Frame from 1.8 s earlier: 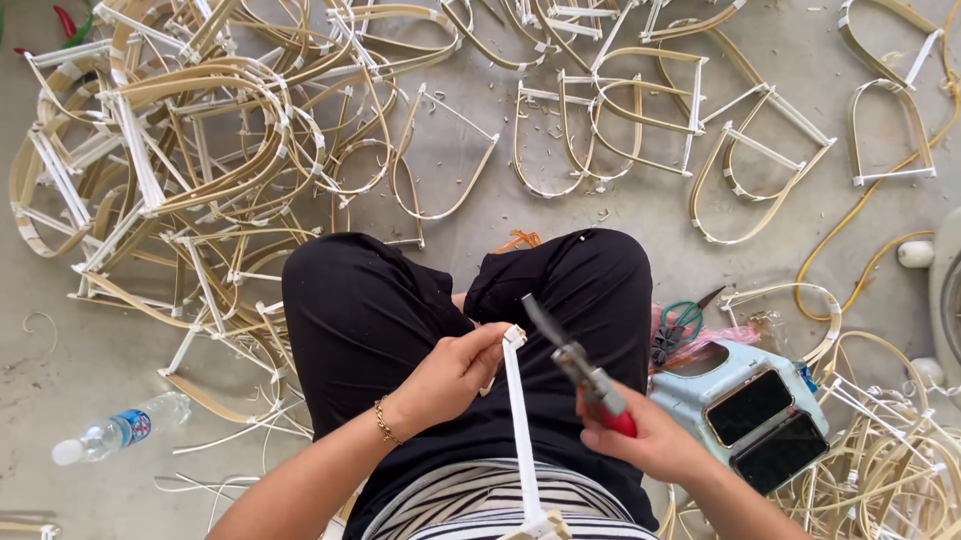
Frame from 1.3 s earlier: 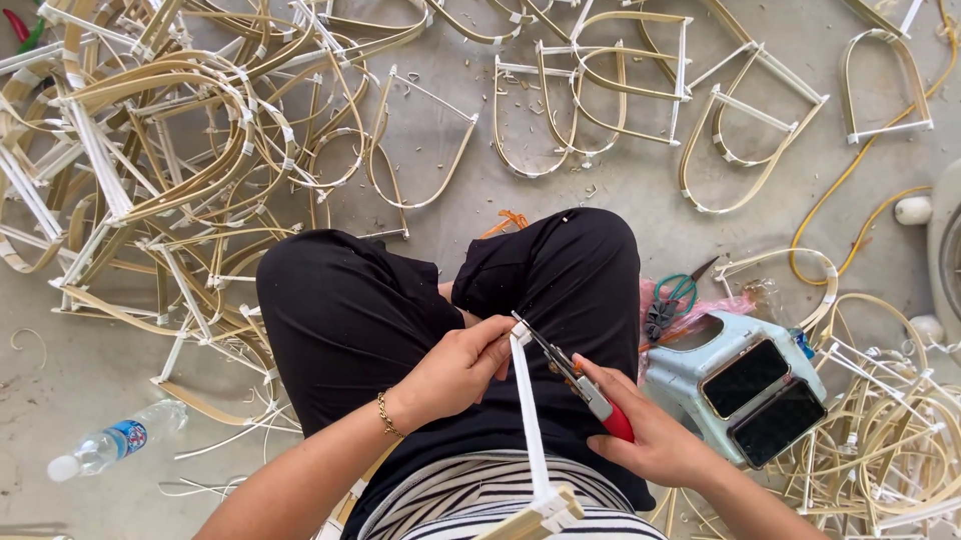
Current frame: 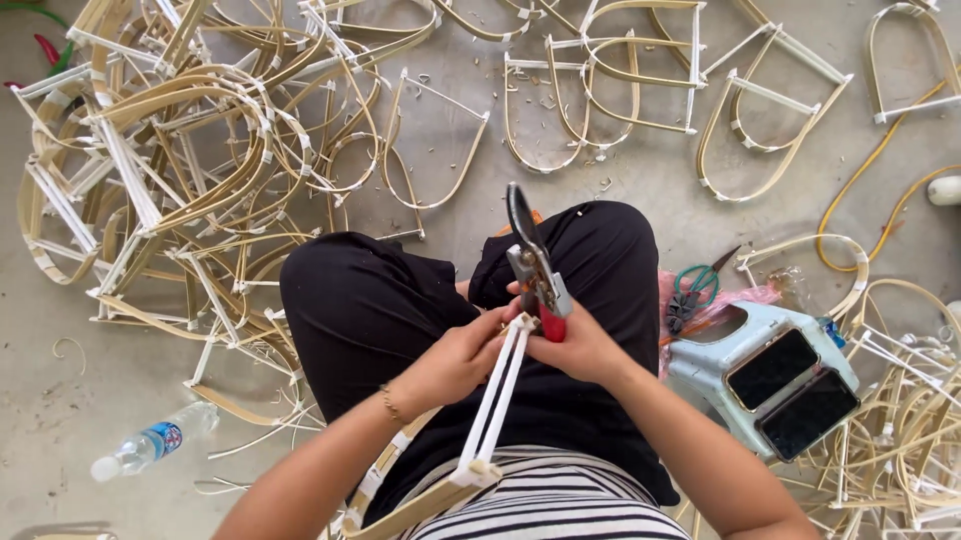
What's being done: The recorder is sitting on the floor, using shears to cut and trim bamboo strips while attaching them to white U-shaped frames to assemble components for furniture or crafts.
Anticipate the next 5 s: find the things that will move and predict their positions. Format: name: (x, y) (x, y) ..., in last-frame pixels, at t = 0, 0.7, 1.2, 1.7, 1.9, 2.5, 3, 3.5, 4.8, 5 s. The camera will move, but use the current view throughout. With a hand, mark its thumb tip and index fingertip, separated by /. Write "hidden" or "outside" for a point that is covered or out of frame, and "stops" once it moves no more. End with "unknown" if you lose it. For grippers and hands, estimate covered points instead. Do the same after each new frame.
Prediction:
red-handled pruning shears: (538, 273) (582, 353) (616, 338) (596, 364) (598, 375) (590, 360) (718, 260) hidden hidden hidden
U-shaped bamboo frame with white crossbar: (458, 435) (472, 446) (471, 445) (489, 444) (486, 439) (455, 427) (172, 172) (189, 164) stops
U-shaped bamboo frame with white crossbar: (544, 116) (544, 116) (544, 116) (544, 116) (544, 116) (544, 116) (544, 116) (544, 116) (458, 157) (497, 212)
left hand: (509, 342)/(519, 318) (510, 331)/(508, 357) (507, 330)/(507, 355) (516, 331)/(536, 309) (523, 326)/(541, 315) (531, 326)/(548, 322) (150, 194)/(137, 194) (350, 297)/(316, 265) (379, 267)/(358, 243) (507, 286)/(478, 233)
right hand: (516, 342)/(511, 290) (581, 419)/(572, 390) (590, 407)/(584, 372) (612, 434)/(592, 346) (612, 439)/(595, 343) (600, 411)/(583, 348) (689, 298)/(703, 276) (642, 283)/(659, 266) (511, 182)/(518, 126) (506, 222)/(516, 166)

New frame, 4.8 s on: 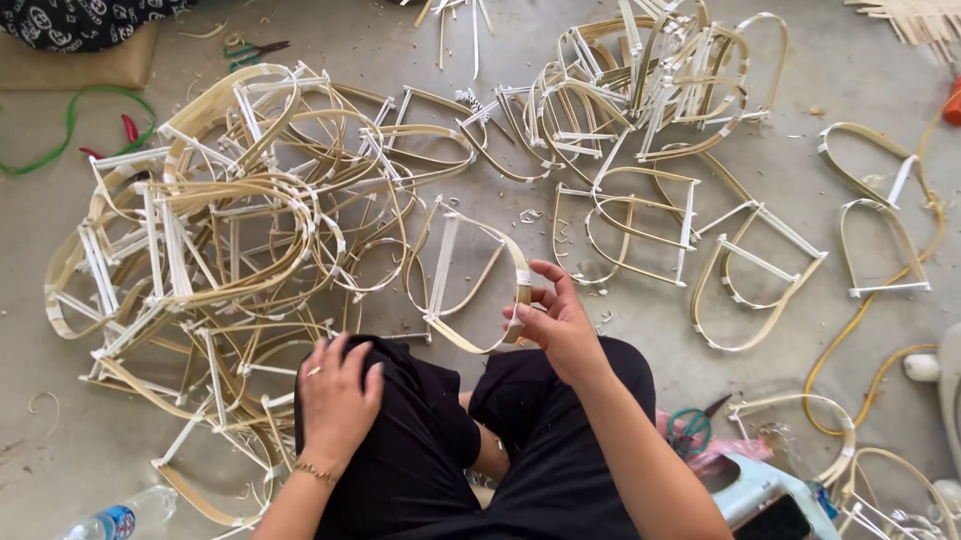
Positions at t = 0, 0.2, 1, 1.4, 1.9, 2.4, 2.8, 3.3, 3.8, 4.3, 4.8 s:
U-shaped bamboo frame with white crossbar: (475, 280) (506, 335) (501, 414) (510, 426) (515, 432) (554, 411) (575, 391) (571, 384) (566, 384) (554, 378) (566, 385)
left hand: (378, 368)/(363, 341) (506, 408)/(487, 353) (490, 393)/(501, 367) (494, 380)/(497, 412) (478, 382)/(475, 415) (557, 538)/(534, 520) (534, 495)/(520, 473) (491, 408)/(476, 397) (493, 407)/(478, 401) stops
right hand: (520, 311)/(531, 265) (516, 347)/(530, 299) (576, 387)/(561, 356) (602, 383)/(586, 427) (589, 388)/(586, 434) (671, 356)/(618, 348) (664, 356)/(633, 366) (665, 355)/(630, 369) (660, 353)/(624, 368) (644, 350)/(610, 365) (659, 357)/(631, 378)

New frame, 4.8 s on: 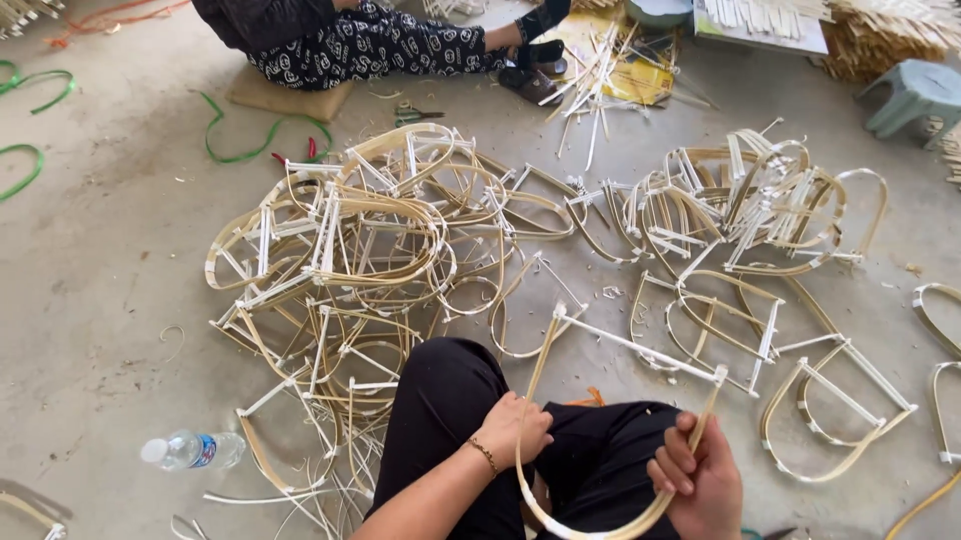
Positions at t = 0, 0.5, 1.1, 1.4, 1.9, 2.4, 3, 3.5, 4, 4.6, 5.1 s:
U-shaped bamboo frame with white crossbar: (623, 428) (629, 406) (636, 379) (611, 406) (668, 399) (684, 402) (744, 390) (648, 403) (621, 398) (607, 438) (573, 459)
left hand: (548, 444)/(536, 432) (542, 437)/(531, 431) (540, 439)/(529, 428) (540, 436)/(529, 427) (540, 431)/(529, 426) (541, 434)/(531, 426) (538, 439)/(530, 431) (558, 404)/(569, 395) (559, 417)/(569, 402) (563, 429)/(570, 424) (556, 394)/(558, 403)
right hand: (719, 415)/(690, 426) (724, 410)/(697, 424) (753, 412)/(714, 435) (708, 410)/(682, 434) (765, 427)/(732, 448) (770, 441)/(741, 455) (825, 475)/(779, 475) (711, 447)/(688, 450) (663, 428)/(638, 424) (659, 461)/(633, 458) (605, 498)/(578, 502)

